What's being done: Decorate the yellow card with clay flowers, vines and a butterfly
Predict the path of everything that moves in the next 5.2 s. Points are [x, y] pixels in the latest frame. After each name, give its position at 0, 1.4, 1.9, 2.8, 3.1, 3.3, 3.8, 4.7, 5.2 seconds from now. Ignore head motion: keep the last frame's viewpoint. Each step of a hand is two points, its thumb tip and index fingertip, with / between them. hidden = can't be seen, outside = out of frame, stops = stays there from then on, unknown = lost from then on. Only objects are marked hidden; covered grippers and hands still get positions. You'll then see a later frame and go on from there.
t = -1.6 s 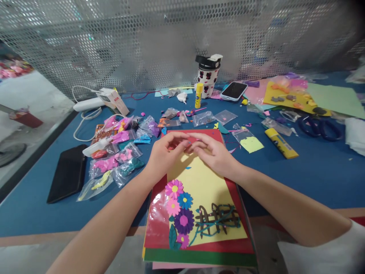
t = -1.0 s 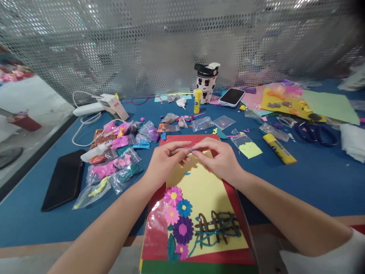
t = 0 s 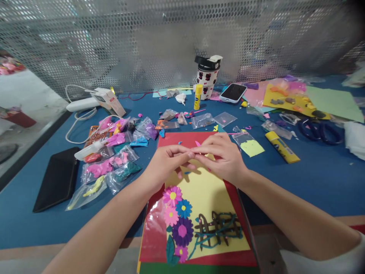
left hand: [196, 154]/[195, 157] [197, 153]/[197, 157] [197, 153]/[197, 157] [197, 153]/[196, 156] [195, 157]/[193, 147] [194, 156]/[194, 152] [196, 155]/[197, 155] [194, 157]/[193, 147] [193, 155]/[193, 153]

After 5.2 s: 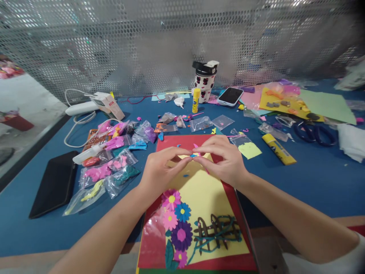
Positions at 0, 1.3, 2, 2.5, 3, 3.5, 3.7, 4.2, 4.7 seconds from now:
left hand: [191, 158]/[191, 156] [193, 162]/[189, 151] [193, 164]/[192, 152] [195, 158]/[195, 161] stops

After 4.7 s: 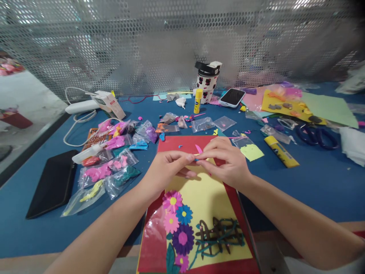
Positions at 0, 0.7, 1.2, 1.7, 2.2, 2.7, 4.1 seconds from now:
left hand: [199, 156]/[199, 161] [195, 162]/[195, 158] [196, 163]/[196, 158] [198, 164]/[198, 157] [198, 161]/[200, 164] [199, 164]/[199, 155] [192, 159]/[196, 157]

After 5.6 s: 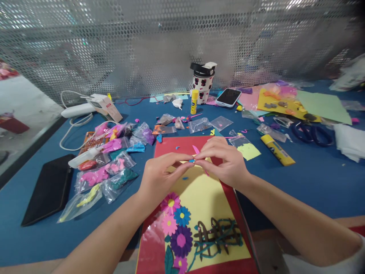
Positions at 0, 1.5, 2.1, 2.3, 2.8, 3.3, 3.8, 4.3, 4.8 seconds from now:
small blue clay wing piece: [192, 161] [192, 164] [192, 163] [193, 162] [194, 162] [194, 162] [190, 169] [187, 174] [186, 179]
left hand: [193, 165]/[193, 161] [193, 166]/[193, 163] [194, 167]/[193, 159] [193, 166]/[191, 158] [191, 163]/[190, 164] [189, 161]/[191, 159] [195, 161]/[196, 164] [167, 138]/[173, 139] [167, 139]/[174, 140]
right hand: [195, 160]/[197, 161] [195, 163]/[196, 159] [195, 163]/[196, 164] [197, 161]/[198, 163] [195, 163]/[196, 162] [195, 161]/[196, 161] [193, 163]/[193, 161] [189, 175]/[189, 176] [189, 182]/[190, 183]

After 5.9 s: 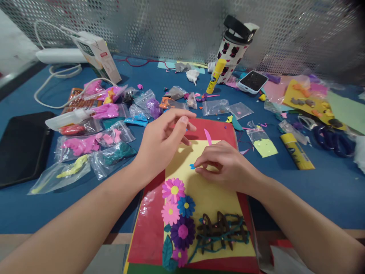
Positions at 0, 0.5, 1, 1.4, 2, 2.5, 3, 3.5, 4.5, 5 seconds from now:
small blue clay wing piece: [192, 165] [192, 165] [192, 165] [193, 165] [192, 164] [192, 164] [199, 155] [209, 143] [215, 145] [214, 147]
small blue clay wing piece: [193, 168] [193, 168] [193, 168] [194, 167] [193, 167] [193, 167] [202, 157] [213, 144] [220, 146] [220, 148]
pink plastic clay knife: [208, 138] [208, 137] [208, 137] [208, 137] [208, 136] [208, 134] [212, 131] [214, 131] [217, 132] [218, 132]
left hand: [186, 117]/[195, 117] [189, 123]/[198, 124] [190, 158]/[191, 165] [189, 159]/[191, 166] [186, 160]/[193, 167] [187, 149]/[191, 157] [205, 156]/[207, 149] [209, 148]/[209, 141] [210, 151]/[213, 146] [210, 149]/[213, 146]
right hand: [197, 168]/[197, 168] [196, 166]/[198, 167] [196, 166]/[199, 167] [197, 164]/[197, 165] [201, 167]/[199, 171] [194, 165]/[192, 164] [206, 150]/[202, 152] [211, 146]/[209, 145] [215, 144]/[213, 146] [212, 147]/[214, 146]

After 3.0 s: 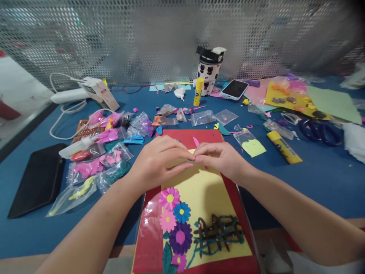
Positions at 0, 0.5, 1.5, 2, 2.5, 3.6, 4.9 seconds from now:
small blue clay wing piece: [189, 164] [194, 153] [197, 155] [197, 157] [197, 158] [198, 155] [197, 154]
small blue clay wing piece: [189, 166] [194, 154] [198, 156] stops
left hand: [192, 165]/[193, 159] [194, 157]/[192, 152] [194, 160]/[195, 156] [194, 159]/[195, 156] [194, 160]/[194, 156] [198, 165]/[191, 157] [197, 166]/[195, 148]
right hand: [193, 160]/[191, 162] [196, 155]/[194, 155] [199, 154]/[197, 155] [196, 156]/[197, 155] [196, 157]/[198, 157] [203, 156]/[204, 159] [200, 154]/[199, 157]

